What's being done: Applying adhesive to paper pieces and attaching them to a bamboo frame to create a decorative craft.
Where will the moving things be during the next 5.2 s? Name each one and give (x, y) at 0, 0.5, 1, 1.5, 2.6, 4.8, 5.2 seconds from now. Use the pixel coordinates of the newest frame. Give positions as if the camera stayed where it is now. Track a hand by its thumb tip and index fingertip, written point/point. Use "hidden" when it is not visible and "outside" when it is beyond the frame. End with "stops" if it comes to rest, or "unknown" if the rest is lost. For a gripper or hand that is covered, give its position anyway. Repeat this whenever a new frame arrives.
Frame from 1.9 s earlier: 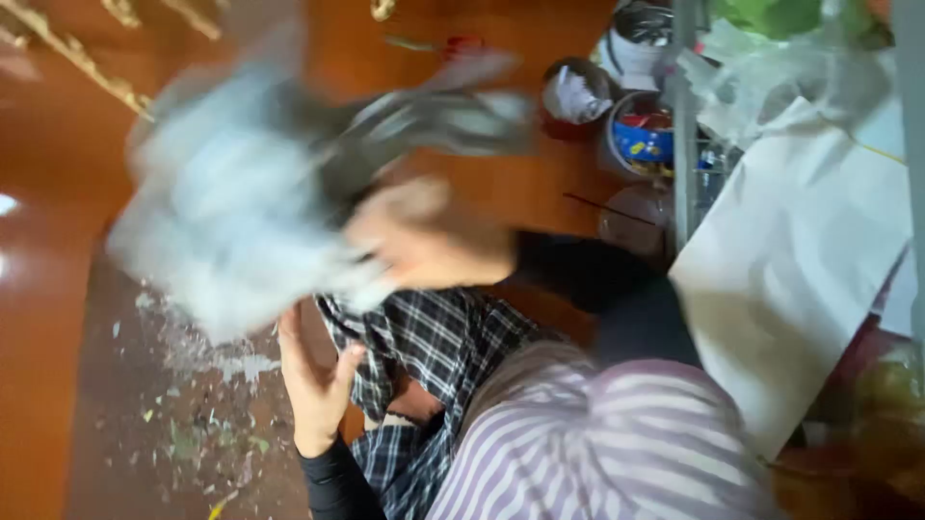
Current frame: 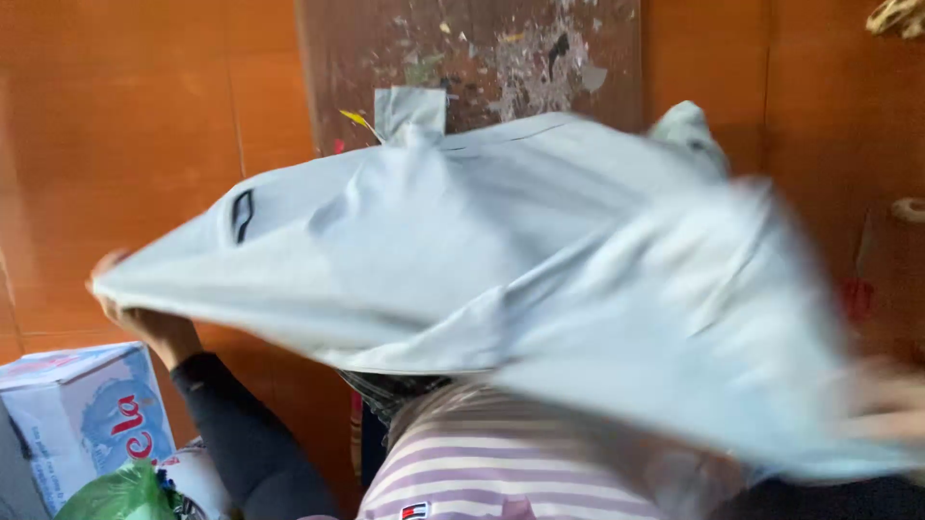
light grey-blue shirt: (484, 267) (484, 273) (489, 265) (457, 276) (473, 269) (478, 295) (478, 295)
round clear plastic container: hidden hidden hidden hidden hidden (686, 427) (784, 368)
dark chopstick: hidden hidden hidden hidden hidden (694, 407) (786, 341)
left hand: (119, 267)/(122, 256) (184, 289)/(169, 278) (409, 183)/(406, 155) (319, 144)/(318, 144) (282, 186)/(288, 183) (443, 155)/(439, 160) (484, 177)/(482, 177)
right hand: (828, 439)/(809, 417) (687, 283)/(669, 255) (692, 151)/(695, 154) (487, 177)/(481, 156) (397, 376)/(372, 362) (684, 429)/(667, 412) (769, 382)/(752, 370)

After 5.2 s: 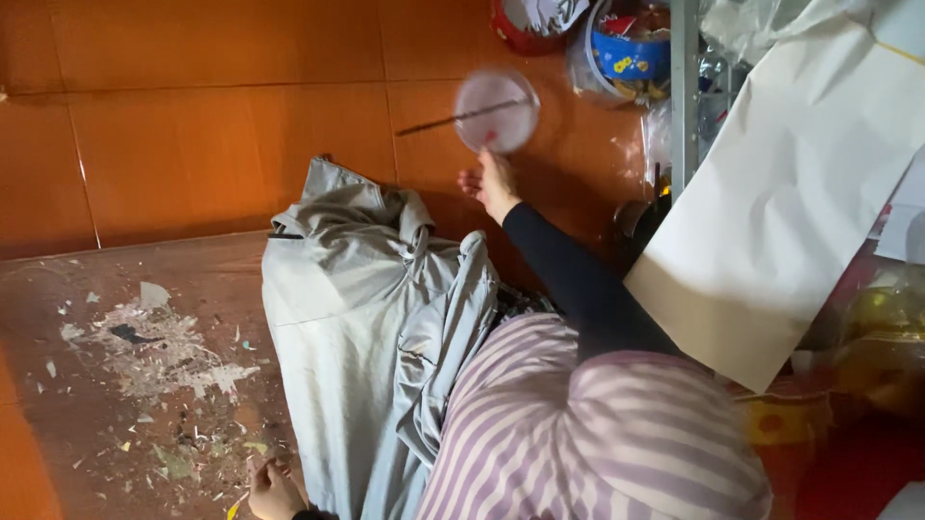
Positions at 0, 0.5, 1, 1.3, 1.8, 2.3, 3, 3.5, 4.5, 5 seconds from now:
round clear plastic container: (496, 111) (501, 144) stops
small two-handled metal pot: (636, 227) (637, 244) (649, 259) (642, 274) (538, 268) (380, 177) (115, 337) (106, 344) (98, 330) (102, 335)
piece of gold and cream paper: hidden hidden hidden hidden hidden (453, 238) (126, 441) (94, 454) (146, 491) (97, 455)
dark chopstick: (462, 117) (469, 149) stops
dark chopstick: hidden hidden hidden hidden hidden hidden hidden (157, 375) (129, 390) (125, 395)
left hand: (269, 457)/(274, 454) (272, 470)/(275, 466) (293, 487)/(291, 483) (300, 495)/(305, 492) (318, 496)/(317, 496) (322, 491)/(290, 491) (320, 485)/(278, 484) (232, 460)/(203, 461) (258, 474)/(254, 470) (274, 457)/(258, 439)
right hand: (492, 147)/(486, 158) (637, 215)/(633, 214) (657, 257)/(645, 267) (628, 234)/(631, 241) (487, 219)/(498, 222) (325, 123)/(326, 136) (153, 304)/(155, 313) (130, 307)/(139, 316) (130, 302)/(134, 315) (246, 349)/(234, 340)

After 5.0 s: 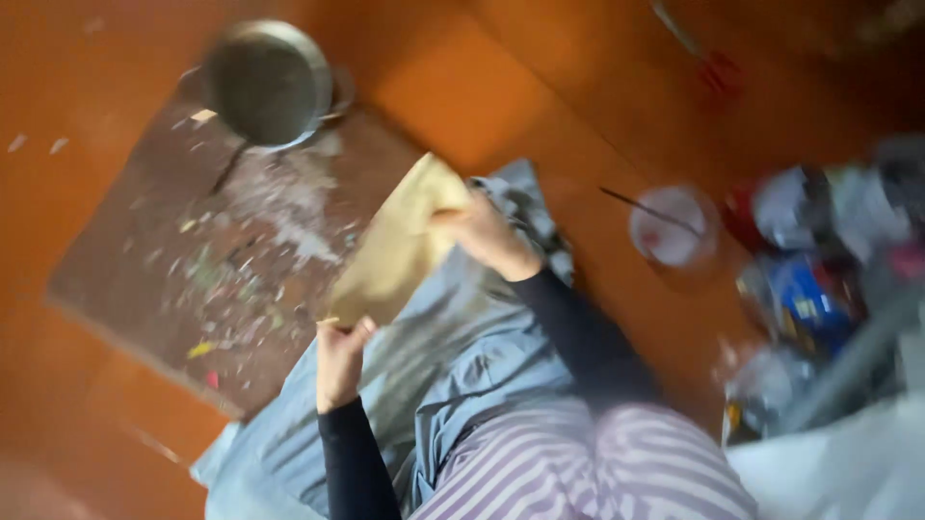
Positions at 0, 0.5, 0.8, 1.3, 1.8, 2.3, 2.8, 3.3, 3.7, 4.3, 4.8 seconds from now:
round clear plastic container: (672, 227) (672, 227) (679, 231) (577, 110) (224, 293) (208, 340) (204, 350) (204, 349) (209, 346) (248, 205) (245, 213)
small two-handled metal pot: (267, 87) (267, 87) (267, 87) (267, 87) (267, 87) (276, 127) (258, 113) (272, 200) (243, 207) stops
piece of gold and cream paper: (397, 243) (601, 374) stops
dark chopstick: (650, 211) (650, 211) (653, 218) (532, 137) (210, 347) (189, 392) (184, 404) (181, 404) (181, 400) (239, 235) (226, 224)
dark chopstick: (231, 166) (231, 166) (231, 166) (231, 166) (231, 166) (281, 178) (262, 149) (292, 222) (304, 199) (310, 265) (276, 175)
left hand: (376, 321)/(366, 294) (476, 435)/(480, 425) (437, 397)/(444, 370) (419, 335)/(423, 312) (250, 344)/(231, 331) (229, 383)/(212, 371) (226, 396)/(209, 383) (226, 396)/(207, 383) (230, 393)/(209, 379) (274, 243)/(245, 238) (278, 246)/(239, 247)
right hand: (441, 225)/(431, 207) (644, 330)/(657, 317) (679, 262)/(667, 260) (610, 157)/(601, 144) (283, 262)/(276, 260) (299, 212)/(283, 195) (289, 166)/(284, 168) (311, 246)/(312, 244) (265, 240)/(272, 236) (215, 282)/(191, 242) (215, 242)/(222, 243)

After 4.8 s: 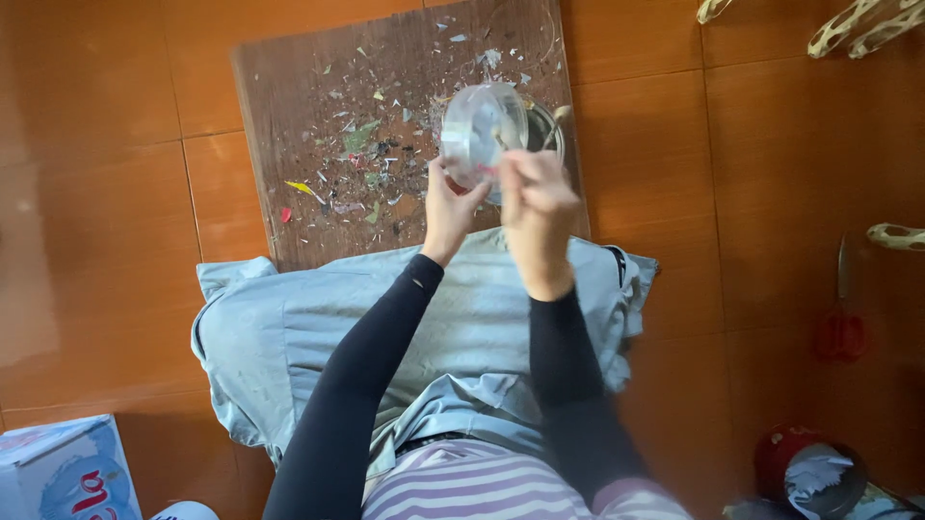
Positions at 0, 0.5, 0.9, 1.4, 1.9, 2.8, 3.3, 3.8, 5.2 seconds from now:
round clear plastic container: (483, 134) (482, 135) (493, 138) (482, 129) (477, 120) (501, 129) (495, 126) (481, 122) (492, 119)
dark chopstick: (509, 149) (559, 188) (543, 210) (550, 200) (542, 208) (559, 198) (544, 186) (557, 191) (559, 194)
dark chopstick: (551, 136) (562, 187) (545, 207) (552, 197) (542, 204) (560, 195) (543, 182) (559, 186) (563, 189)
left hand: (486, 181)/(458, 155) (472, 185)/(450, 155) (473, 189)/(457, 153) (470, 182)/(448, 144) (466, 176)/(440, 135) (475, 179)/(460, 131) (475, 177)/(453, 136) (466, 173)/(445, 136) (473, 177)/(455, 126)
right hand: (508, 163)/(506, 165) (570, 177)/(555, 165) (546, 195)/(538, 196) (559, 190)/(551, 190) (546, 191)/(531, 194) (569, 180)/(552, 178) (554, 177)/(541, 173) (570, 174)/(554, 173) (571, 177)/(556, 176)

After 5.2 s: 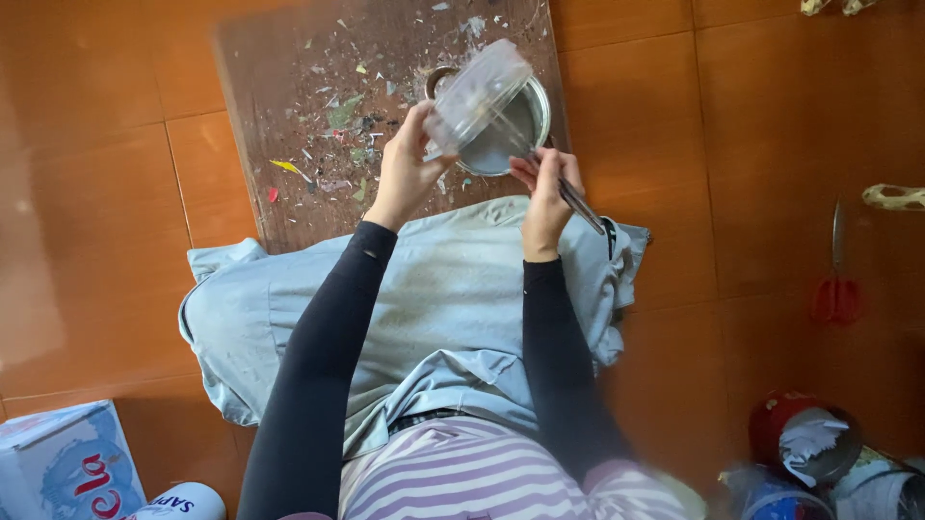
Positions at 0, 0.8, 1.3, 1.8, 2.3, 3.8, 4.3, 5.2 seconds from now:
round clear plastic container: (476, 95) (495, 92) (477, 91) (465, 95) (455, 87) (391, 145) (235, 204) (193, 478)
dark chopstick: (546, 170) (546, 177) (521, 174) (523, 178) (534, 175) (567, 145) (606, 154) (606, 154)
dark chopstick: (551, 168) (551, 174) (525, 171) (528, 174) (539, 170) (576, 140) (608, 147) (608, 147)
left hand: (458, 156)/(437, 104) (463, 149)/(452, 97) (454, 147)/(438, 96) (450, 149)/(429, 102) (449, 147)/(423, 101) (370, 175)/(404, 173) (261, 240)/(281, 235) (224, 474)/(231, 461)
right hand: (557, 152)/(543, 152) (553, 161)/(537, 164) (532, 157)/(520, 157) (526, 159)/(514, 161) (539, 155)/(528, 161) (559, 162)/(586, 148) (574, 167)/(562, 162) (602, 172)/(589, 178)

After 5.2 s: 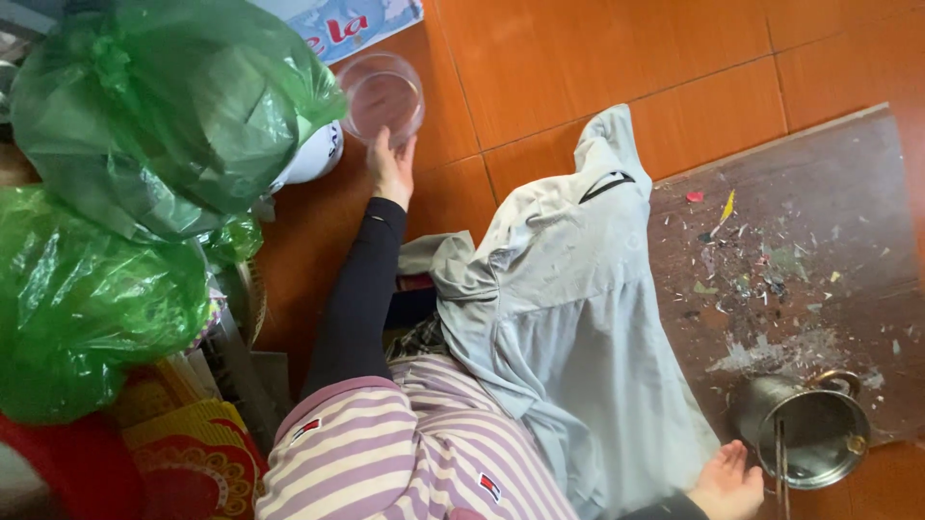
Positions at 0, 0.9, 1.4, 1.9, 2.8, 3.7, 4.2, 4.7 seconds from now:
light grey-blue shirt: (578, 325) (600, 318) (638, 378) (686, 453) outside outside stops
round clear plastic container: (379, 100) (448, 118) hidden hidden hidden hidden hidden hidden
small two-handled metal pot: (809, 435) (873, 424) outside outside stops
dark chopstick: (781, 469) (795, 442) (879, 462) (904, 504) outside stops
dark chopstick: (785, 469) (798, 446) (878, 470) (904, 515) outside stops
left hand: (379, 125)/(386, 121) (566, 127)/(559, 132) unknown
right hand: (763, 463)/(748, 445) (774, 425)/(781, 411) (838, 439)/(840, 434) outside (627, 515)/outside (632, 518)/outside outside outside

